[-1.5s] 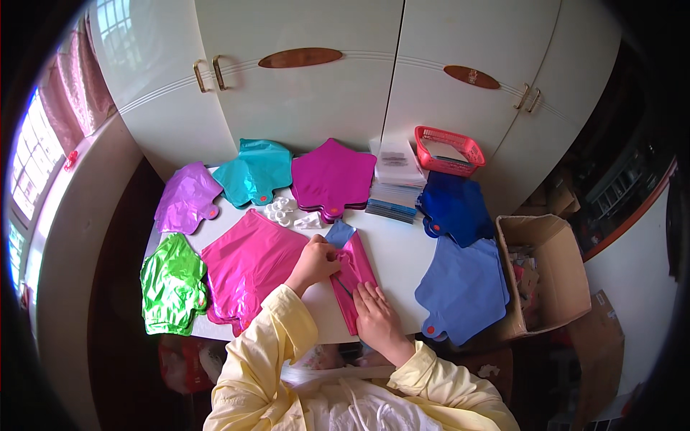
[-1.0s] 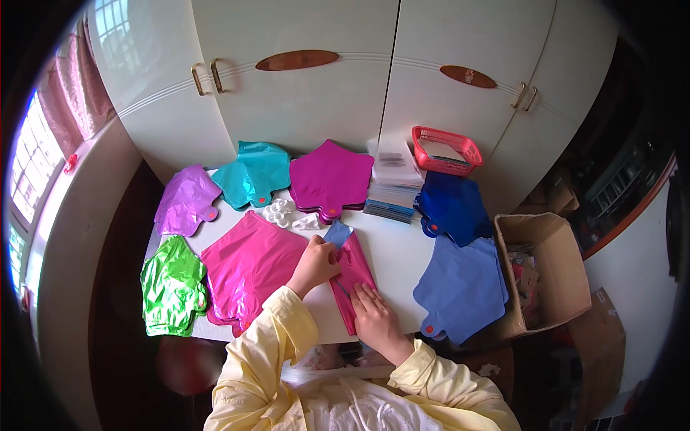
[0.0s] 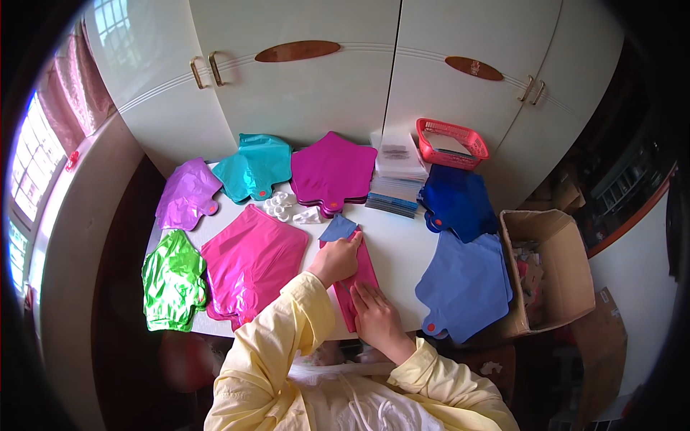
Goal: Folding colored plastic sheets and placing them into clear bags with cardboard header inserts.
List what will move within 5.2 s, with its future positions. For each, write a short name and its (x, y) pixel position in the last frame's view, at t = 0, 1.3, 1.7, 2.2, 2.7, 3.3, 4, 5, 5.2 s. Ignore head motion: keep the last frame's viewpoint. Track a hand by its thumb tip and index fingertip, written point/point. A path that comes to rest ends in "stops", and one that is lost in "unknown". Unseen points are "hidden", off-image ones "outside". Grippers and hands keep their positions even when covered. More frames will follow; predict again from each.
left hand: (348, 255)/(357, 232) (335, 255)/(330, 252) (350, 266)/(357, 257) (349, 267)/(363, 249) (350, 250)/(354, 226) (353, 252)/(354, 226) (355, 247)/(358, 226) stops
right hand: (358, 312)/(356, 288) (362, 312)/(356, 292) (360, 312)/(356, 291) (360, 313)/(356, 292) (363, 317)/(357, 296) (399, 288)/(400, 287) (366, 237)/(376, 242) (376, 299)/(390, 288) (377, 309)/(388, 297)

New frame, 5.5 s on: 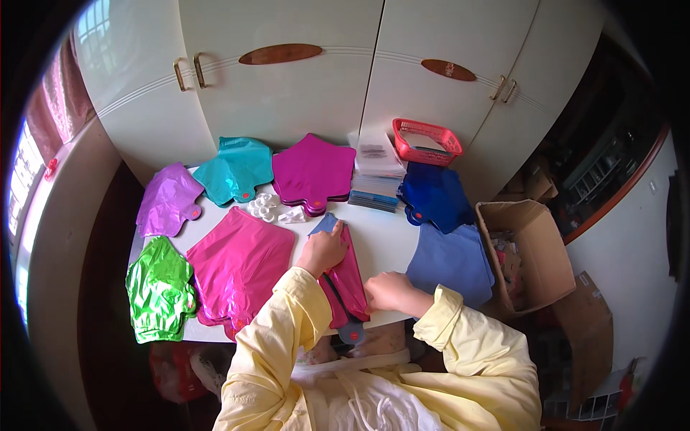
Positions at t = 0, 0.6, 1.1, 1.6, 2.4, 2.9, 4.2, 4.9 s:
folded pink and blue foil balloon bundle: (344, 278) (340, 278) (338, 275) (333, 273) (333, 276) (333, 278) (350, 309) (351, 312)
left hand: (346, 243)/(337, 219) (342, 251)/(338, 229) (327, 275)/(323, 249) (325, 283)/(312, 273) (324, 287)/(310, 287) (324, 289)/(309, 289) (314, 298)/(324, 289) (311, 305)/(323, 290)
right hand: (372, 308)/(376, 298) (360, 311)/(352, 303) (344, 311)/(347, 305) (337, 308)/(334, 291) (346, 303)/(341, 294) (346, 298)/(346, 284) (350, 315)/(352, 286) (371, 302)/(362, 284)

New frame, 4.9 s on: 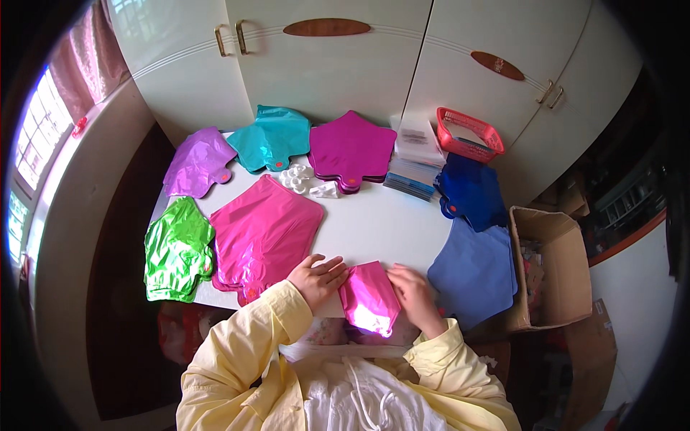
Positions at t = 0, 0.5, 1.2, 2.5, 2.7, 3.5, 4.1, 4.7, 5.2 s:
folded pink and blue foil balloon bundle: (370, 296) (366, 299) (368, 318) (363, 301) (364, 300) (364, 276) stops
left hand: (331, 283)/(345, 270) (328, 287)/(345, 271) (344, 322)/(354, 312) (342, 304)/(340, 304) (344, 303)/(341, 305) (349, 260)/(344, 257) (344, 263)/(345, 247) (369, 332)/(388, 296) (359, 318)/(360, 268)
right hand: (391, 290)/(386, 270) (379, 287)/(364, 279) (383, 318)/(370, 305) (381, 300)/(386, 292) (384, 295)/(387, 291) (378, 260)/(379, 260) (377, 256)/(380, 257) stops

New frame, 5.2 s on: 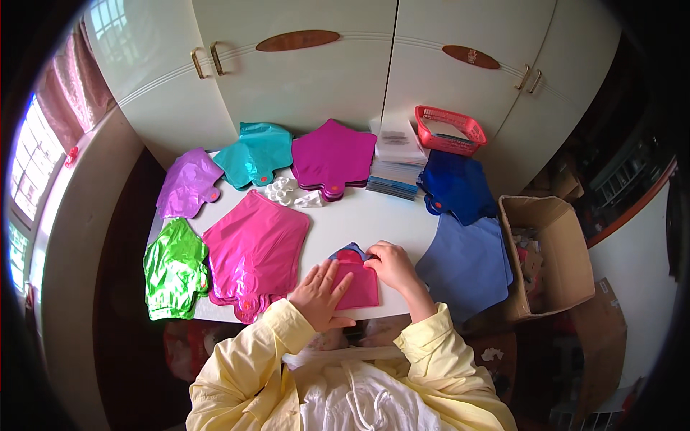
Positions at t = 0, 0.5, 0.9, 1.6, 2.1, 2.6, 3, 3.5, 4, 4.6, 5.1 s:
left hand: (353, 322)/(349, 273) (333, 270)/(330, 255) (335, 269)/(334, 260) (336, 273)/(332, 266) (337, 273)/(335, 266) (335, 288)/(335, 283) (334, 288)/(336, 281) (332, 286)/(334, 275) (367, 323)/(355, 274) (356, 323)/(342, 273) (365, 226)/(372, 197)
right hand: (367, 262)/(367, 256) (368, 262)/(369, 258) (368, 263)/(370, 261) (375, 261)/(374, 261) (377, 261)/(375, 260) (380, 262)/(377, 262) (370, 281)/(364, 267) (370, 284)/(364, 277) (370, 289)/(365, 279) (355, 302)/(357, 272) (343, 311)/(354, 273)

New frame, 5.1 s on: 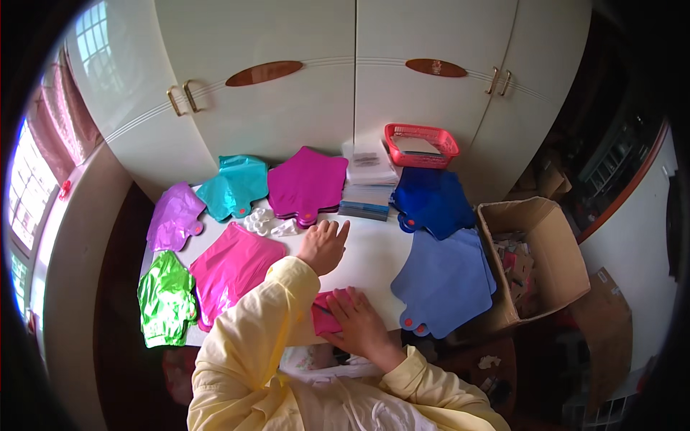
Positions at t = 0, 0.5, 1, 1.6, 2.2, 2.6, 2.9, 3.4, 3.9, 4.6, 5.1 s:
folded pink and blue foil balloon bundle: (332, 311) (333, 312) (333, 313) (335, 316) (341, 344) (334, 280) (332, 290) stops
cardboard header card with blue flap: hidden hidden hidden (366, 215) (335, 279) (327, 283) (333, 280) stops
left hand: (342, 250)/(346, 222) (359, 250)/(355, 218) (359, 250)/(354, 217) (359, 227)/(360, 227) (310, 313)/(312, 307) (318, 343)/(307, 317) (330, 346)/(323, 313) (338, 350)/(337, 313) (339, 355)/(342, 313) stops

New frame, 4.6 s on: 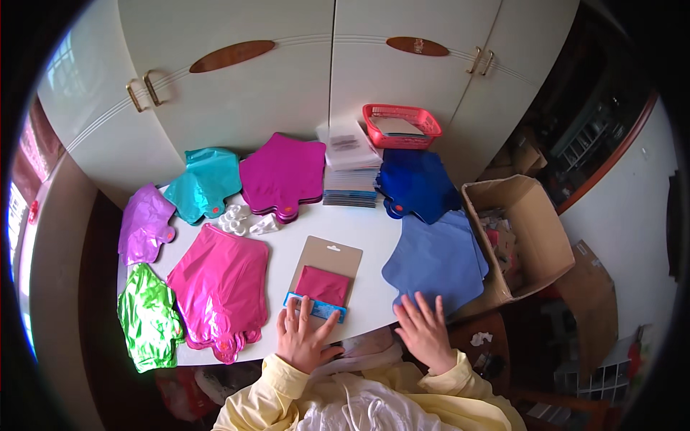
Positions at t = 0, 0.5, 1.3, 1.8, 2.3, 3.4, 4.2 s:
cardboard header card with blue flap: (323, 278) (323, 278) (319, 282) (308, 286) (321, 283) (319, 283) hidden
small white ribbon coil: hidden hidden hidden (241, 225) (306, 259) (312, 266) hidden
left hand: (339, 350)/(337, 313) (338, 351)/(336, 313) (357, 346)/(346, 311) stops
right hand: (398, 332)/(395, 307) (433, 305)/(425, 287) (301, 242)/(294, 233) (241, 229)/(244, 228) (312, 260)/(312, 258) (314, 273)/(308, 264) (317, 278)/(318, 279)

